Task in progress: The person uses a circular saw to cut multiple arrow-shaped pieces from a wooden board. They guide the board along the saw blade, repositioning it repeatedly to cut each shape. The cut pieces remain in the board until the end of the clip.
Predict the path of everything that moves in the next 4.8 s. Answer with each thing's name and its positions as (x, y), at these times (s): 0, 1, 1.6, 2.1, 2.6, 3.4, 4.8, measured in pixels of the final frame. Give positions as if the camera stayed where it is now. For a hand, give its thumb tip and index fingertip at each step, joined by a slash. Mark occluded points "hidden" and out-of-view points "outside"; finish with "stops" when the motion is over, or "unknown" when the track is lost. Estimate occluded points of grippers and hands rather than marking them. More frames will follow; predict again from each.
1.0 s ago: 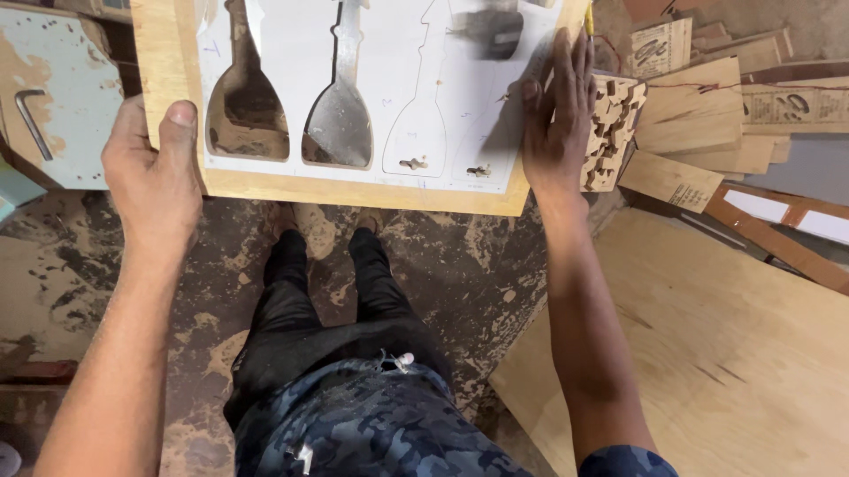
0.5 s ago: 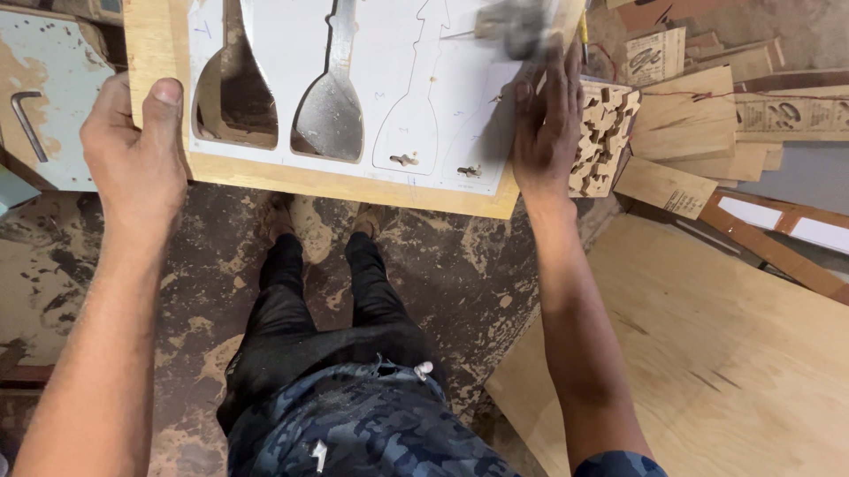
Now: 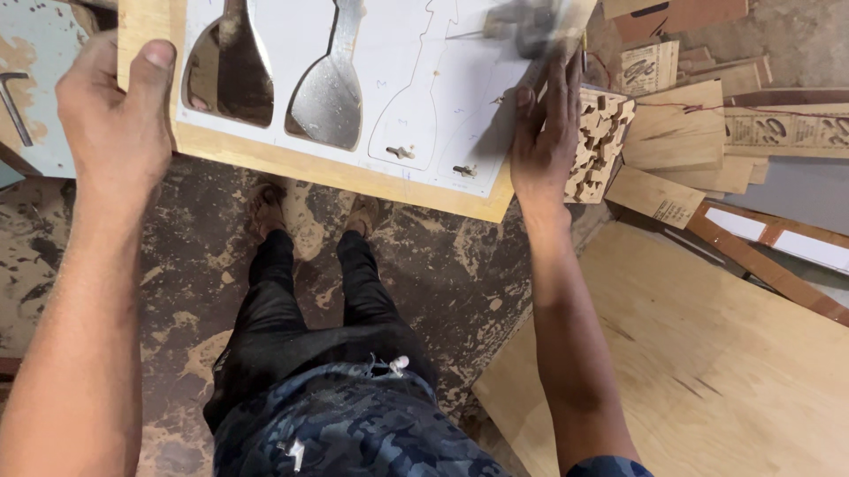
wooden board with white paper template: (365, 82) (429, 74) (430, 82) (397, 66) (389, 73) (358, 70) (354, 69)
right hand: (530, 96)/(558, 55) (493, 149)/(549, 116) (456, 167)/(539, 136) (500, 155)/(551, 125) (533, 138)/(549, 107) (595, 40)/(589, 25) (503, 130)/(531, 90)

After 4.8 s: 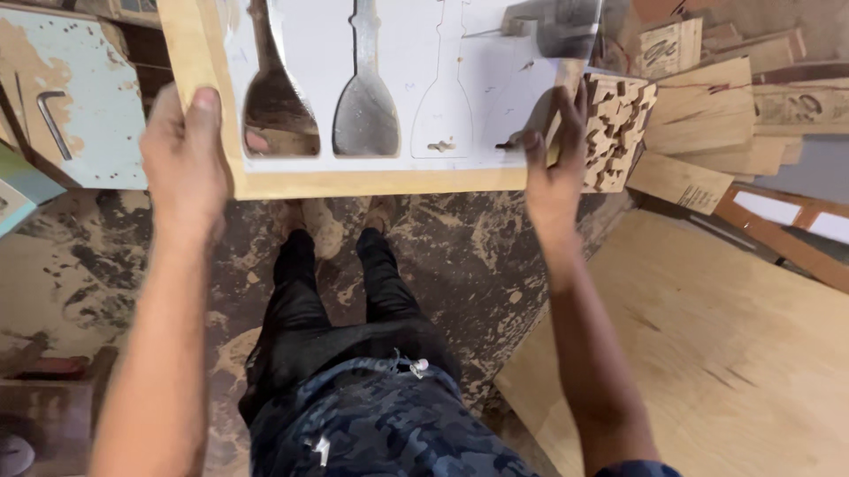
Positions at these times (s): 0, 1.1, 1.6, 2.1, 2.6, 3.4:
wooden board with white paper template: (385, 77) (391, 59) (385, 59) (393, 61) (429, 85) (355, 66)
left hand: (204, 92)/(224, 93) (382, 110)/(355, 32) (443, 110)/(445, 30) (442, 128)/(448, 50) (442, 155)/(446, 83) (359, 144)/(366, 101)
right hand: (531, 132)/(560, 92) (532, 128)/(559, 89) (532, 131)/(554, 97) (581, 129)/(580, 103) (506, 138)/(516, 104) (357, 201)/(315, 195)

